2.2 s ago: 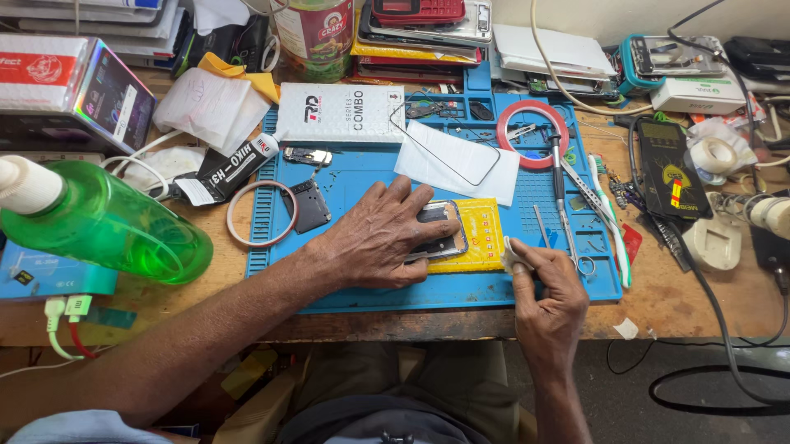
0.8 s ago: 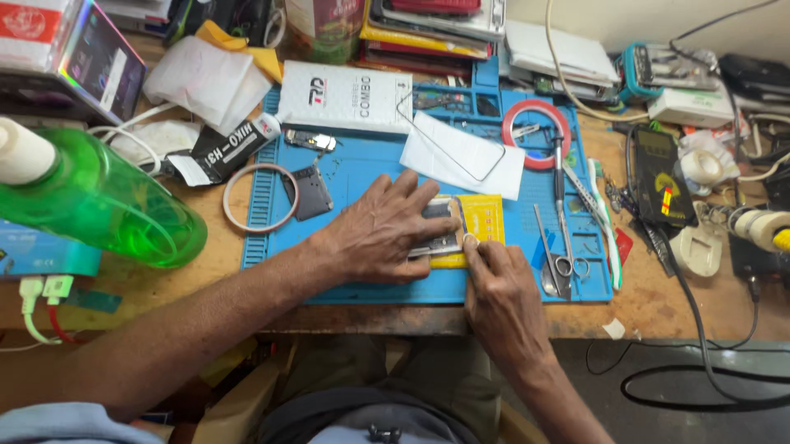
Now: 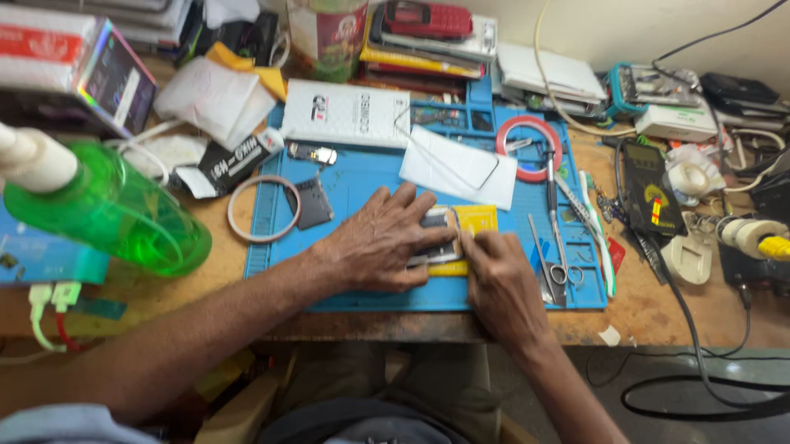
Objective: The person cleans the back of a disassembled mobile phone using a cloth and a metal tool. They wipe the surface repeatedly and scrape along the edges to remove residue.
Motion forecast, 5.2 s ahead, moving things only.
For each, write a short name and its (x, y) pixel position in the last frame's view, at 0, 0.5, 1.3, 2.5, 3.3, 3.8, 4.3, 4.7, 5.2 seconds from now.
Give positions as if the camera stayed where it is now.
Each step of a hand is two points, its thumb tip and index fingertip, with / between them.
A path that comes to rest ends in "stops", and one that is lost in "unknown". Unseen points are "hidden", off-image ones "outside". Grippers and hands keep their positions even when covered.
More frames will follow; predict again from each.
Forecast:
small white cloth: (464, 237) (461, 224) (453, 211) (463, 215) (453, 212) (449, 208) (495, 202) (509, 187) (509, 187)
thin metal scraping tool: (541, 255) (541, 255) (541, 255) (541, 255) (541, 255) (541, 255) (541, 255) (541, 255) (565, 232)
left hand: (416, 273)/(449, 231) (416, 275)/(447, 234) (417, 278)/(442, 237) (414, 277)/(446, 235) (417, 270)/(443, 233) (417, 271)/(447, 234) (418, 277)/(445, 241) (418, 280)/(449, 241) (442, 250)/(456, 202)
right hand: (476, 259)/(463, 229) (469, 243)/(455, 213) (471, 240)/(449, 211) (473, 228)/(441, 213) (454, 210)/(459, 208) (459, 215)/(466, 214) (495, 198)/(494, 198) (546, 219)/(542, 188) (562, 267)/(565, 227)

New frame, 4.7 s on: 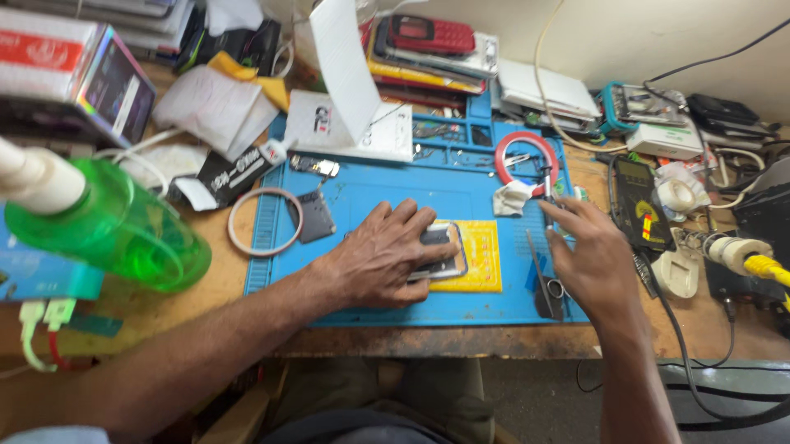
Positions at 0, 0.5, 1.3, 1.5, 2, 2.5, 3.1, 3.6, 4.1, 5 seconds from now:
thin metal scraping tool: (538, 269) (558, 250) (575, 367) (549, 318) (509, 296) (507, 305) (484, 316) (490, 314) (522, 285) (519, 263)
disassembled mobile phone: (410, 252) (427, 251) (427, 251) (417, 248) (410, 242) (408, 240) (405, 243) stops
left hand: (423, 287)/(453, 250) (449, 260)/(465, 213) (478, 351)/(468, 338) (443, 284)/(460, 231) (441, 278)/(450, 239) (442, 274)/(450, 235) (438, 277)/(447, 238) (436, 279)/(446, 242) stops
right hand: (549, 230)/(545, 200) (563, 278)/(566, 238) (509, 357)/(516, 351) (514, 296)/(522, 288) (480, 281)/(486, 275) (477, 282)/(482, 279) (475, 293)/(472, 283) (476, 290)/(475, 283) (485, 272)/(486, 266) (482, 260)/(485, 258)

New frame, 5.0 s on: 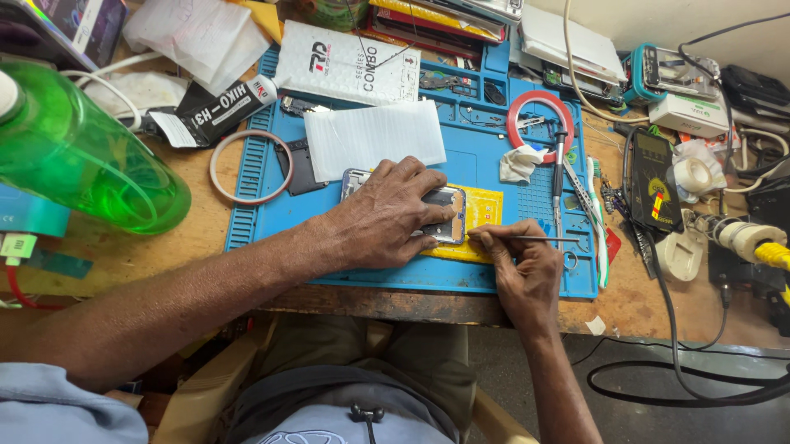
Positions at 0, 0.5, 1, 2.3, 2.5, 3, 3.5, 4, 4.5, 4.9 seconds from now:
thin metal scraping tool: (526, 238) (526, 241) (524, 237) (518, 243) (514, 246) (508, 253) (513, 246) (514, 246) (516, 236) (509, 240)
left hand: (434, 249)/(451, 213) (434, 250)/(450, 215) (434, 250)/(451, 214) (434, 249)/(447, 213) (436, 250)/(449, 213) (435, 246)/(444, 207) (436, 249)/(445, 207) (434, 245)/(444, 210) (422, 241)/(421, 215) (422, 235)/(423, 205)
right hand: (485, 231)/(487, 229) (485, 233)/(485, 232) (486, 235)/(489, 232) (478, 241)/(486, 238) stops

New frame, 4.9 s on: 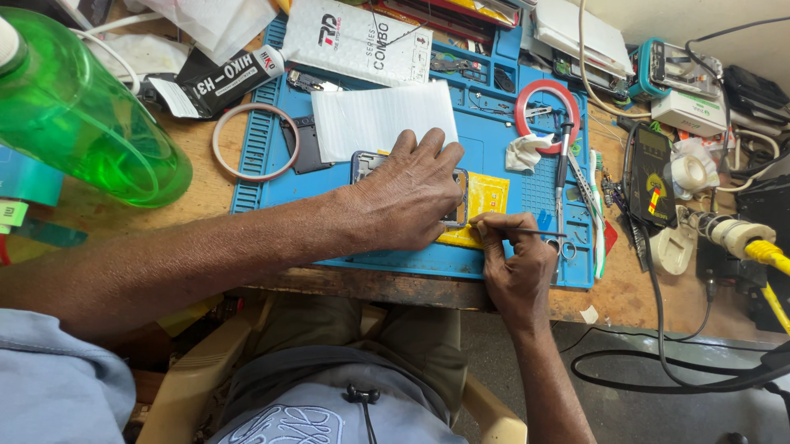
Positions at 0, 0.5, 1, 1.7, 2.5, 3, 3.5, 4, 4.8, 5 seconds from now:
left hand: (429, 221)/(431, 191) (429, 221)/(430, 199) (430, 224)/(430, 204) (434, 233)/(431, 206) (435, 234)/(443, 208) (436, 237)/(442, 207) (437, 237)/(447, 204) stops

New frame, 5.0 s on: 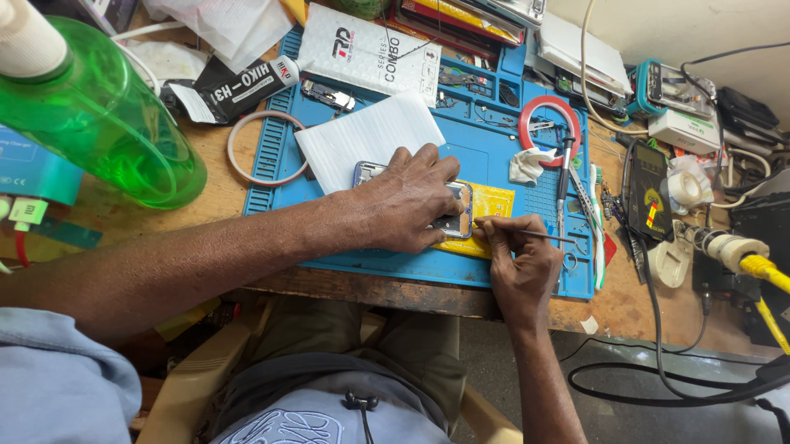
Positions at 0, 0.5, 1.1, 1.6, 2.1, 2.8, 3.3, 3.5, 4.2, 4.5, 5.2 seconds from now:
thin metal scraping tool: (525, 232) (526, 229) (523, 224) (524, 228) (517, 222) (515, 213) (517, 210) (522, 211) (522, 205) stops
right hand: (487, 221)/(492, 220) (489, 221)/(494, 220) (488, 217)/(491, 216) (489, 217)/(492, 216) (486, 211)/(491, 213) (487, 199)/(488, 199) (489, 200)/(489, 200) (488, 199)/(490, 200) (486, 197)/(490, 197) stops

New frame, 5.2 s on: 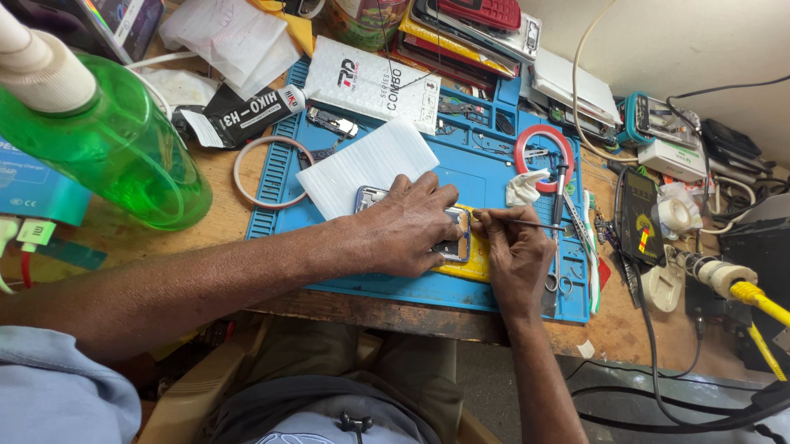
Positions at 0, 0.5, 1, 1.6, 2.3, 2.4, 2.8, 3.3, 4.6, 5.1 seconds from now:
thin metal scraping tool: (520, 222) (504, 218) (524, 228) (530, 226) (568, 246) (568, 249) (540, 235) (522, 237) stops
left hand: (439, 269)/(448, 240) (439, 269)/(447, 240) (437, 268)/(449, 238) (438, 266)/(451, 237) (434, 265)/(467, 220) (440, 267)/(469, 217) (440, 273)/(464, 219) (438, 271)/(457, 222) stops
right hand: (484, 215)/(487, 214) (477, 213)/(481, 211) (486, 221)/(491, 221) (488, 222)/(494, 222) (531, 248)/(547, 240) (526, 251)/(541, 243) (498, 229)/(502, 227) (487, 233)/(491, 230) stops

